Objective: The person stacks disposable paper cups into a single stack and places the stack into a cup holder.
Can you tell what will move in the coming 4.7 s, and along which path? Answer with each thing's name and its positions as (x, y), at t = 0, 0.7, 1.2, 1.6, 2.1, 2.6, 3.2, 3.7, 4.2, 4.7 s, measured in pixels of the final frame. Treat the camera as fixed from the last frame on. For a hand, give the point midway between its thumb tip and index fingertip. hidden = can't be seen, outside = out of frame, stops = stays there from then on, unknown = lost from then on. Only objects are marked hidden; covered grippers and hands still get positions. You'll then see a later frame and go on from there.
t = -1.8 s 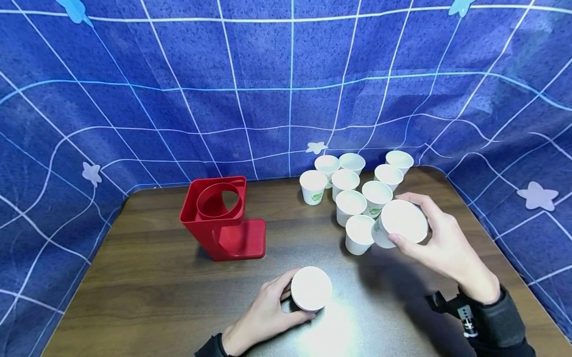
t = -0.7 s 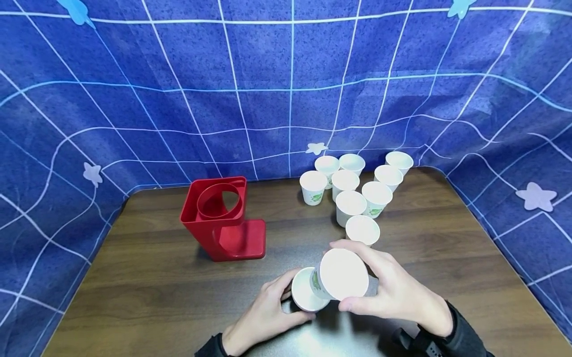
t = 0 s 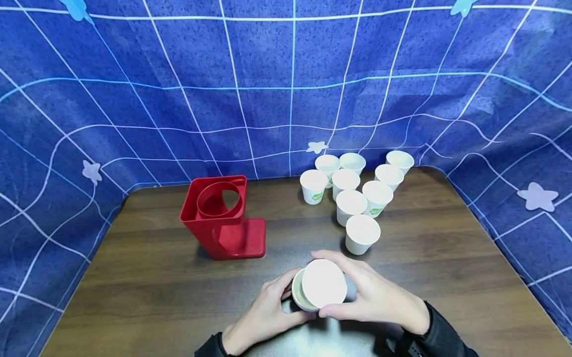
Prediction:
right hand: (311, 283) (303, 286) (302, 288) (302, 288) (305, 286) (330, 259) (355, 231) (361, 221) (355, 226) (353, 227)

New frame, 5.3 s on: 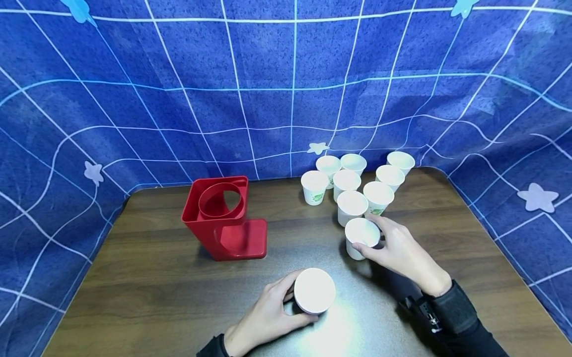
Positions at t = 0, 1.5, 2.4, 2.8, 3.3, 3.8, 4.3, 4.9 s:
white paper cup: (361, 237) (349, 260) (329, 278) (327, 281) (320, 286) (316, 288) stops
right hand: (355, 231) (343, 256) (325, 277) (320, 282) (312, 286) (307, 289) stops

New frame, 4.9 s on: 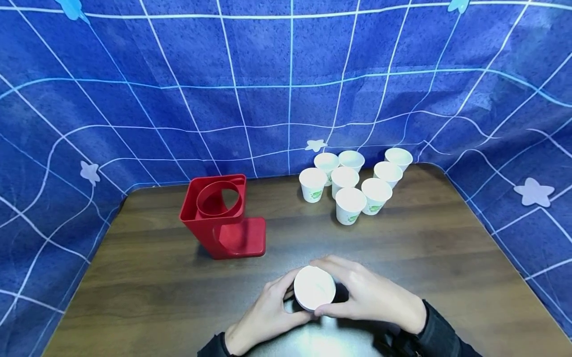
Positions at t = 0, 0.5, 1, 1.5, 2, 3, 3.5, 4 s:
right hand: (305, 291) (318, 273) (350, 229) (373, 190) (384, 183) (366, 189) (368, 193) (377, 196)

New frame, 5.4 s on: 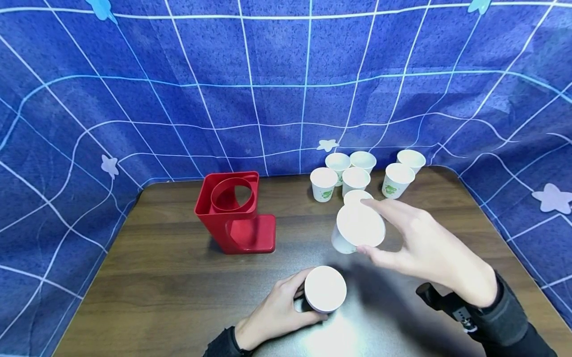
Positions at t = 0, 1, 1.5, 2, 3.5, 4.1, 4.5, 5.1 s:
white paper cup: (357, 228) (330, 277) (328, 282) (326, 285) stops
right hand: (355, 227) (325, 274) (322, 283) (319, 287) (321, 279) (345, 217) (359, 196) (358, 199)

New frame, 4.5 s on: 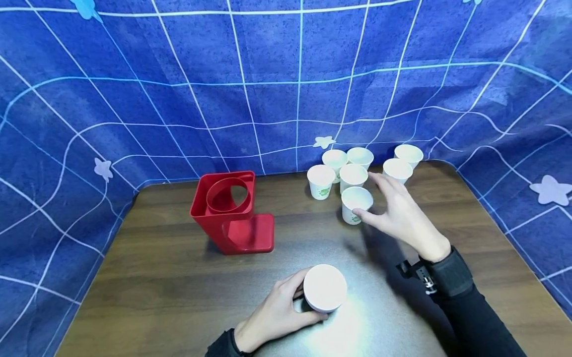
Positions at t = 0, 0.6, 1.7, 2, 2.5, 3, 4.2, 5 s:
white paper cup: (356, 204) (356, 204) (350, 207) (346, 210) (341, 222) (338, 244) (329, 279) (325, 284)
right hand: (356, 194) (355, 196) (346, 202) (343, 207) (339, 222) (335, 243) (325, 277) (320, 283)

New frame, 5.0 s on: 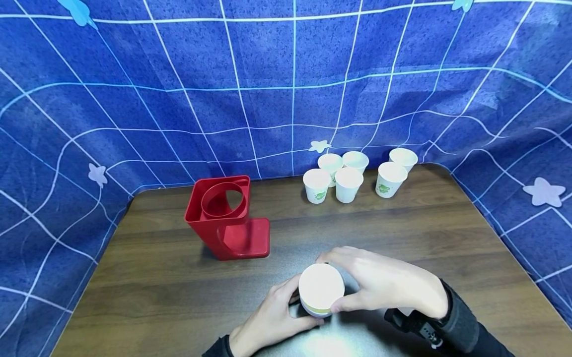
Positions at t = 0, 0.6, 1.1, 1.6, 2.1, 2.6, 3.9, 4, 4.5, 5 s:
white paper cup: (348, 184) (348, 184) (348, 184) (348, 184) (348, 184) (348, 184) (346, 183) (347, 185) (354, 198) (348, 216)
right hand: (315, 287) (316, 285) (318, 291) (319, 285) (334, 231) (350, 193) (343, 178) (343, 180) (351, 194) (345, 215)

